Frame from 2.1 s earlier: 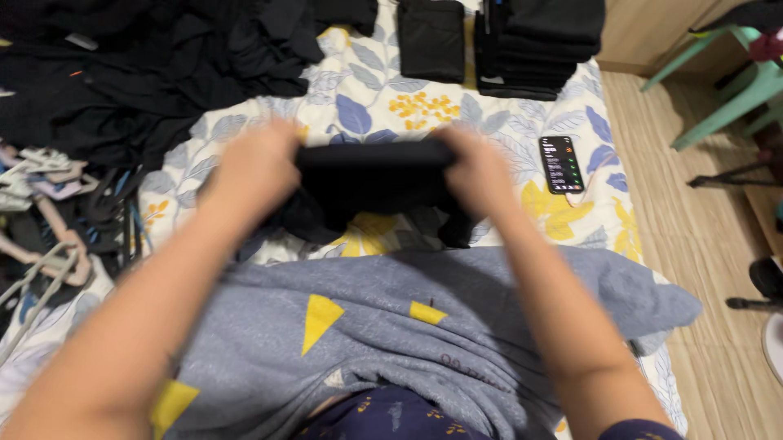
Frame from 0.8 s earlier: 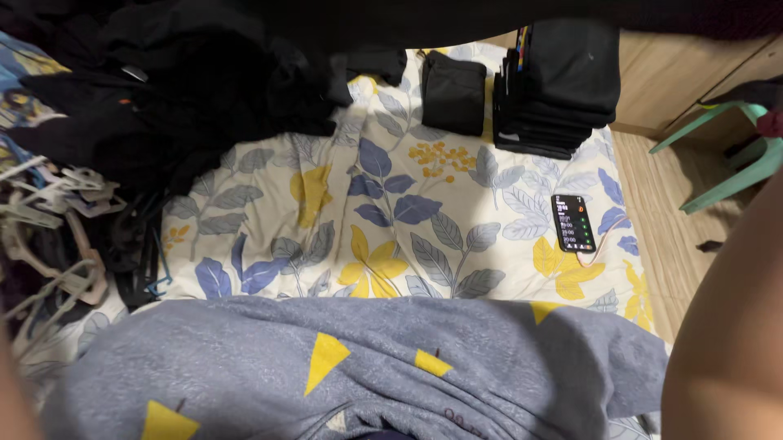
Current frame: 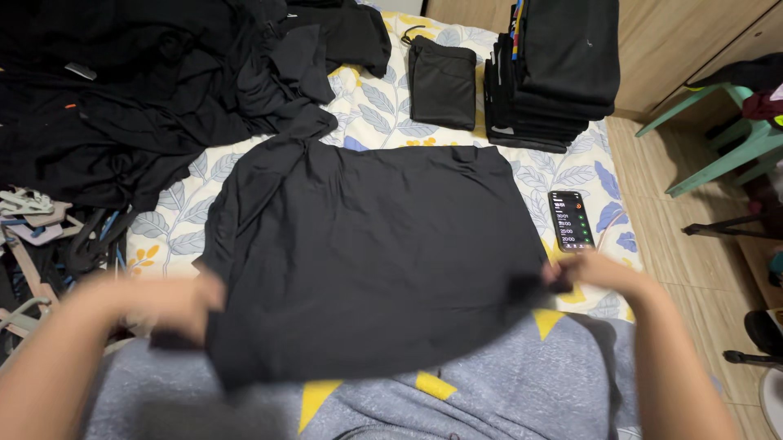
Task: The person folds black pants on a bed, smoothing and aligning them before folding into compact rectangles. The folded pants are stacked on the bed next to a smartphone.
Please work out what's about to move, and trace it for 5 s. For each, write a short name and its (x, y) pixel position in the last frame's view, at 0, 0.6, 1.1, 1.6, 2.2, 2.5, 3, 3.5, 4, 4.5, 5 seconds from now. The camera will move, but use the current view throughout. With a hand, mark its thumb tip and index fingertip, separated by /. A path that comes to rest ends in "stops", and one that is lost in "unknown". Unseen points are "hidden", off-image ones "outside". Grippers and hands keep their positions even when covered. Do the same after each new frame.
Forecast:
black garment with small logo: (373, 257) (349, 203) (353, 203) (391, 230) (370, 64) (371, 207) (365, 197) (360, 218) (347, 222) (336, 220) (312, 212)
left hand: (209, 270)/(223, 249) (174, 185)/(186, 196) (84, 171)/(122, 195) (103, 65)/(125, 94) outside/(122, 42) (189, 211)/(176, 223) (194, 258)/(191, 239) (184, 236)/(173, 236) (195, 227)/(182, 222) (188, 218)/(175, 224) (207, 241)/(193, 228)
right hand: (567, 268)/(550, 269) (531, 204)/(531, 204) (604, 193)/(600, 193) (676, 159)/(661, 162) (644, 116)/(642, 125) (529, 227)/(535, 229) (539, 250)/(544, 242) (433, 222)/(430, 208) (300, 152)/(297, 134) (286, 140)/(288, 115) (241, 153)/(244, 149)

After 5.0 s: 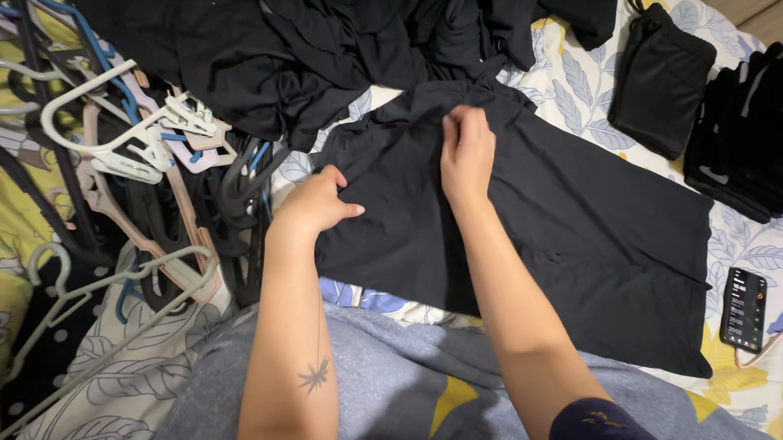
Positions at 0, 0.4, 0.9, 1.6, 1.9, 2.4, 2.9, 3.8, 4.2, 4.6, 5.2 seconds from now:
black garment with small logo: (508, 232) (510, 223) (511, 201) (489, 179) (482, 183) (487, 190) (461, 197) (455, 209) (446, 199) (472, 188) (506, 201)
left hand: (357, 210)/(337, 182) (343, 176)/(322, 166) (411, 183)/(396, 165) (497, 306)/(510, 298) (516, 320)/(530, 313) (563, 303)/(564, 295) (600, 217)/(604, 207) (663, 300)/(664, 279) (670, 351)/(678, 329) (588, 345)/(600, 334) (591, 287)/(593, 278)
right hand: (444, 120)/(451, 116) (434, 113)/(445, 92) (690, 305)/(693, 300) (698, 312)/(707, 309) (697, 277)/(706, 279) (703, 285)/(711, 272) (711, 234)/(711, 231) (704, 229)/(713, 233) (716, 221)/(731, 220) (680, 327)/(690, 330) (746, 317)/(741, 299)

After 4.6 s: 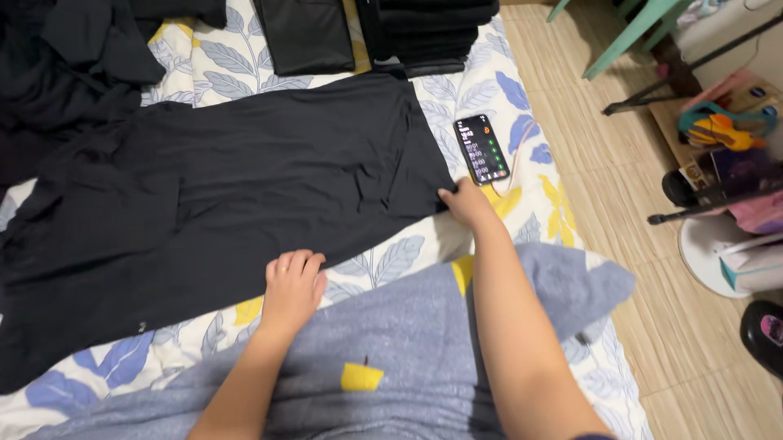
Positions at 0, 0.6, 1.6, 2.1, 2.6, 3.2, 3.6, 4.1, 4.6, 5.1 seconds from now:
black garment with small logo: (220, 208) (216, 207) (227, 207) (227, 207) (249, 201) (248, 211) (231, 197) (239, 199) (225, 210) (204, 219)
left hand: (323, 276)/(322, 260) (291, 230)/(294, 221) (310, 219)/(288, 189) (91, 322)/(54, 299) (28, 308)/(38, 299) outside/(81, 259) (55, 274)/(53, 257) (21, 285)/outside (31, 355)/(22, 361) (22, 319)/(30, 296)
right hand: (443, 194)/(459, 189) (423, 164)/(410, 154) (371, 199)/(370, 166) (300, 223)/(303, 183) (72, 251)/(53, 234) (52, 324)/(48, 309) (160, 241)/(163, 215) (186, 247)/(184, 216) (159, 334)/(130, 329) (190, 289)/(165, 280)

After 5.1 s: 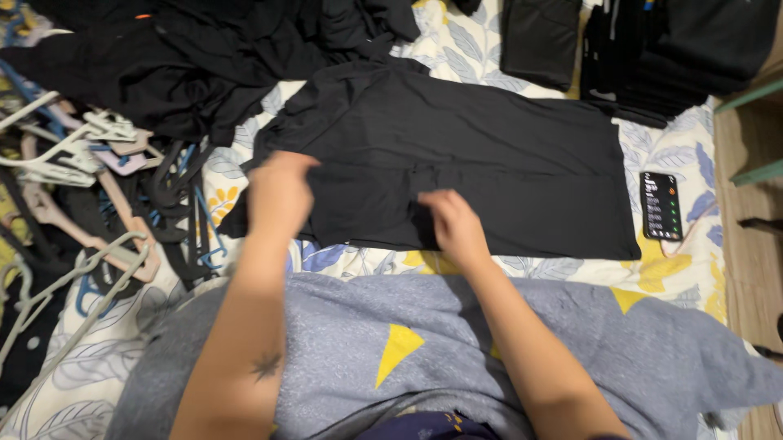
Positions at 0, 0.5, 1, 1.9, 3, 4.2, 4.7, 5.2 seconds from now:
black garment with small logo: (434, 165) (434, 165) (434, 165) (434, 165) (447, 189) (450, 201) (447, 206) (430, 194)
left hand: (298, 181)/(308, 166) (375, 195)/(362, 154) (489, 212)/(491, 188) (470, 153)/(468, 126) (372, 102)/(386, 89) (280, 155)/(275, 154) (246, 131)/(249, 129) (257, 131)/(252, 121)
right hand: (431, 217)/(419, 201) (457, 199)/(464, 164) (579, 197)/(586, 173) (516, 160)/(521, 131) (615, 138)/(609, 129) (605, 203)/(597, 187) (343, 142)/(336, 132) (289, 139)/(292, 136)

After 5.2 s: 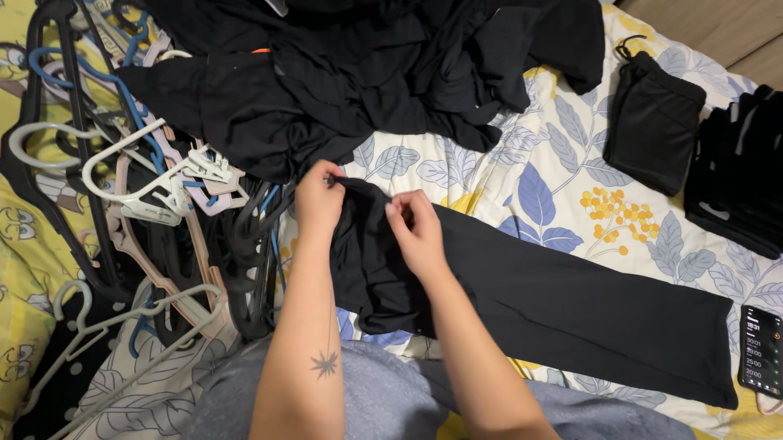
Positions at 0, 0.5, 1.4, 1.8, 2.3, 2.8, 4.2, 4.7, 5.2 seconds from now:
black garment with small logo: (508, 293) (507, 294) (501, 302) (498, 292) (513, 284) (521, 293) (522, 284) (528, 293) (505, 281)
left hand: (341, 183)/(338, 172) (356, 186)/(354, 176) (369, 198)/(370, 183) (361, 190)/(350, 168) (421, 245)/(417, 248) (467, 256)/(462, 245) (596, 370)/(608, 348) (623, 370)/(630, 339) (565, 293)/(555, 268)
right hand: (382, 213)/(384, 210) (529, 238)/(524, 227) (487, 201)/(483, 182) (480, 271)/(468, 256) (452, 318)/(451, 306) (611, 357)/(609, 332) (711, 333)/(708, 316) (731, 323)/(719, 308) (713, 335)/(705, 320)

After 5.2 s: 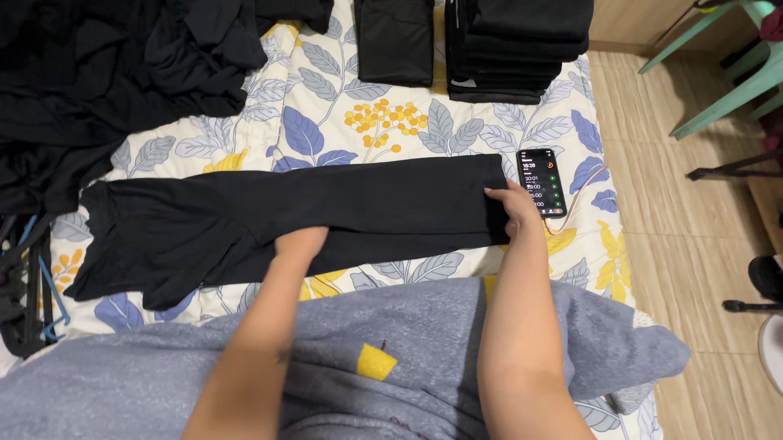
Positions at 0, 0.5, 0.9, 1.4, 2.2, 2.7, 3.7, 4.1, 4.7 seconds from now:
black garment with small logo: (300, 220) (305, 223) (301, 225) (301, 220) (305, 229) (271, 233) (292, 216) (304, 217) (287, 227)
left hand: (328, 205)/(321, 189) (305, 225)/(317, 226) (320, 231)/(328, 234) (230, 185)/(206, 174) (90, 207)/(83, 207) (91, 208)/(86, 200) (172, 204)/(177, 203) (180, 199)/(179, 202) (159, 204)/(153, 198)
right hand: (490, 188)/(489, 179) (506, 178)/(518, 154) (505, 204)/(511, 166) (443, 178)/(447, 153) (188, 181)/(185, 174) (113, 198)/(84, 186) (212, 197)/(218, 175) (197, 229)/(199, 202) (227, 183)/(241, 156)

